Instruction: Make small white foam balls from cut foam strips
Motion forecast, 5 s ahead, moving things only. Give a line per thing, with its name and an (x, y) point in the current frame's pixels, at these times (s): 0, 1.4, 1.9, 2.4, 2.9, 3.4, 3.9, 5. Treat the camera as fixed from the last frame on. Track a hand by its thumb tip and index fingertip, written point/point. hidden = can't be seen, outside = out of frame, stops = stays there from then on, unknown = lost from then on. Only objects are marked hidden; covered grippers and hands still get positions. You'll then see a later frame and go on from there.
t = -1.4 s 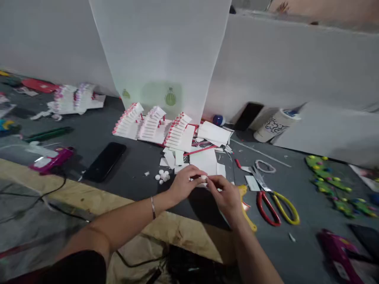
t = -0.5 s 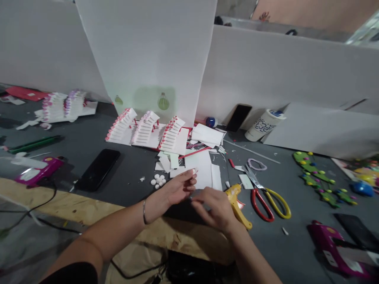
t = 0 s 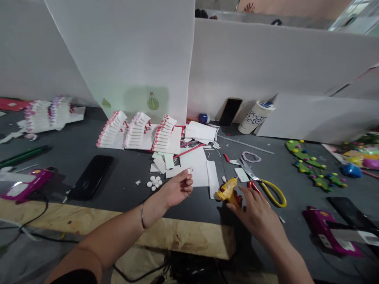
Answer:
small white foam ball: (190, 170) (196, 181) (196, 181) (196, 181) (196, 180) (195, 180) (196, 180) (189, 183)
yellow hot glue gun: (229, 192) (214, 213) (215, 214) (215, 215) (215, 214) (215, 213) (216, 213) (237, 187)
left hand: (189, 171)/(187, 173) (194, 180)/(198, 183) (194, 180)/(197, 183) (194, 180)/(198, 183) (194, 179)/(198, 183) (193, 180)/(197, 183) (194, 180)/(197, 182) (200, 185)/(199, 181)
right hand: (229, 204)/(236, 189) (206, 211)/(218, 218) (208, 209)/(219, 219) (210, 208)/(219, 220) (210, 208)/(220, 221) (211, 208)/(220, 220) (211, 208)/(220, 220) (226, 194)/(239, 197)

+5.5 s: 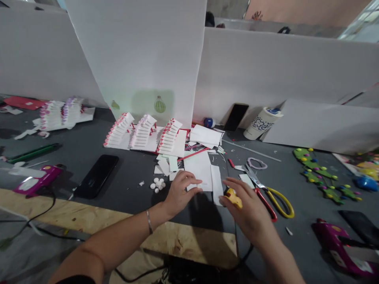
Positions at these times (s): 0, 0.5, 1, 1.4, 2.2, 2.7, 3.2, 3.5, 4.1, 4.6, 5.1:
small white foam ball: (192, 186) (199, 185) (201, 185) (202, 185) (204, 191) (203, 191) (203, 191) (205, 191) (206, 191) (202, 187) (203, 188)
left hand: (203, 190)/(204, 184) (204, 189)/(203, 184) (205, 189)/(203, 185) (204, 186)/(202, 187) (205, 193)/(203, 195) (204, 191)/(204, 195) (205, 193)/(204, 196) (206, 194)/(204, 195) (205, 190)/(204, 195) (205, 191)/(204, 187) (203, 194)/(206, 186)
right hand: (225, 196)/(224, 184) (207, 187)/(206, 189) (207, 186)/(206, 186) (206, 188)/(201, 188) (208, 192)/(206, 194) (205, 192)/(205, 194) (205, 194)/(205, 196) (206, 194)/(206, 194) (208, 192)/(208, 190) (204, 193)/(201, 193) (206, 192)/(202, 194)

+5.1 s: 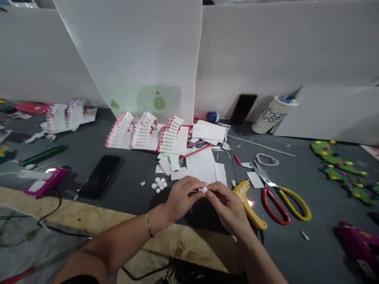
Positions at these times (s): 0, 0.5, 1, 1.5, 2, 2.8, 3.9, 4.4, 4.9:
small white foam ball: (204, 189) (203, 187) (204, 187) (193, 207) (149, 183) (153, 182) stops
left hand: (205, 195)/(208, 187) (205, 191)/(207, 185) (205, 191)/(206, 186) (200, 215)/(194, 209) (146, 186)/(153, 178) (151, 182)/(156, 182) (213, 197)/(216, 191) (196, 183)/(194, 195) (209, 196)/(206, 203)
right hand: (207, 193)/(204, 195) (209, 190)/(206, 191) (215, 186)/(212, 186) (217, 187)/(217, 193) (214, 187)/(211, 189) (214, 189)/(213, 195) (216, 194)/(212, 203) (221, 191)/(225, 205) (218, 186)/(223, 185)

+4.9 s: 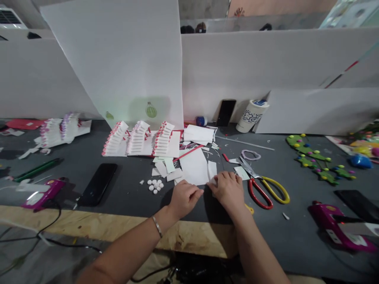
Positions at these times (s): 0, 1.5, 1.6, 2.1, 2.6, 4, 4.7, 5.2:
yellow hot glue gun: (248, 207) (233, 189) (232, 189) (232, 188) (232, 188) (233, 186) (240, 186) (246, 183)
white foam strip: (212, 173) (200, 203) (196, 212) (196, 208) (197, 204) (197, 203) stops
left hand: (202, 191)/(200, 198) (194, 200)/(192, 202) (193, 208)/(191, 210) (191, 205)/(190, 207) (191, 203)/(190, 206) (189, 201)/(188, 205) stops
right hand: (210, 182)/(215, 182) (240, 201)/(241, 188) (239, 202)/(240, 188) (236, 194)/(236, 195) (234, 181)/(234, 185) (236, 205)/(234, 211) (243, 201)/(245, 193) (250, 197)/(241, 195)

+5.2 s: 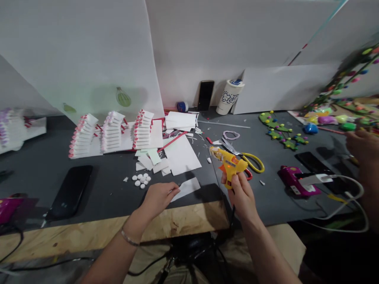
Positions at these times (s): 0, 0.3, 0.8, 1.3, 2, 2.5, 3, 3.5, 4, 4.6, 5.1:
yellow hot glue gun: (229, 163) (223, 162) (218, 167) stops
white foam strip: (184, 189) (185, 189) (186, 196) (187, 195) (183, 197) stops
left hand: (178, 189)/(178, 193) (179, 190)/(179, 194) (181, 197)/(181, 197) (180, 195)/(180, 195) (165, 202)/(166, 204) (163, 199)/(161, 203) (163, 199)/(160, 205) (162, 199)/(160, 203) (162, 199)/(158, 205) (166, 205)/(167, 205) (164, 201)/(165, 203)
right hand: (233, 175)/(226, 174) (227, 174)/(229, 167) (225, 178)/(226, 172) (195, 191)/(194, 194) (203, 199)/(202, 200) (203, 194)/(207, 199) (203, 194)/(208, 198) (202, 197)/(202, 200) (203, 195)/(208, 200) (201, 200)/(197, 199) (201, 197)/(198, 199)

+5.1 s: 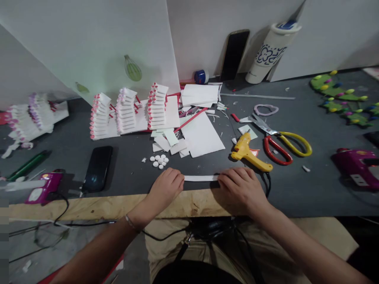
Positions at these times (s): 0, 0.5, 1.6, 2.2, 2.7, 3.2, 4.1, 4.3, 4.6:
right hand: (222, 179)/(218, 181) (224, 180)/(218, 180) (221, 179)/(220, 182) (223, 178)/(223, 180) (224, 179)/(226, 181) (223, 178)/(221, 180) (221, 179)/(219, 183) (220, 178)/(220, 181) (220, 177)/(222, 182)

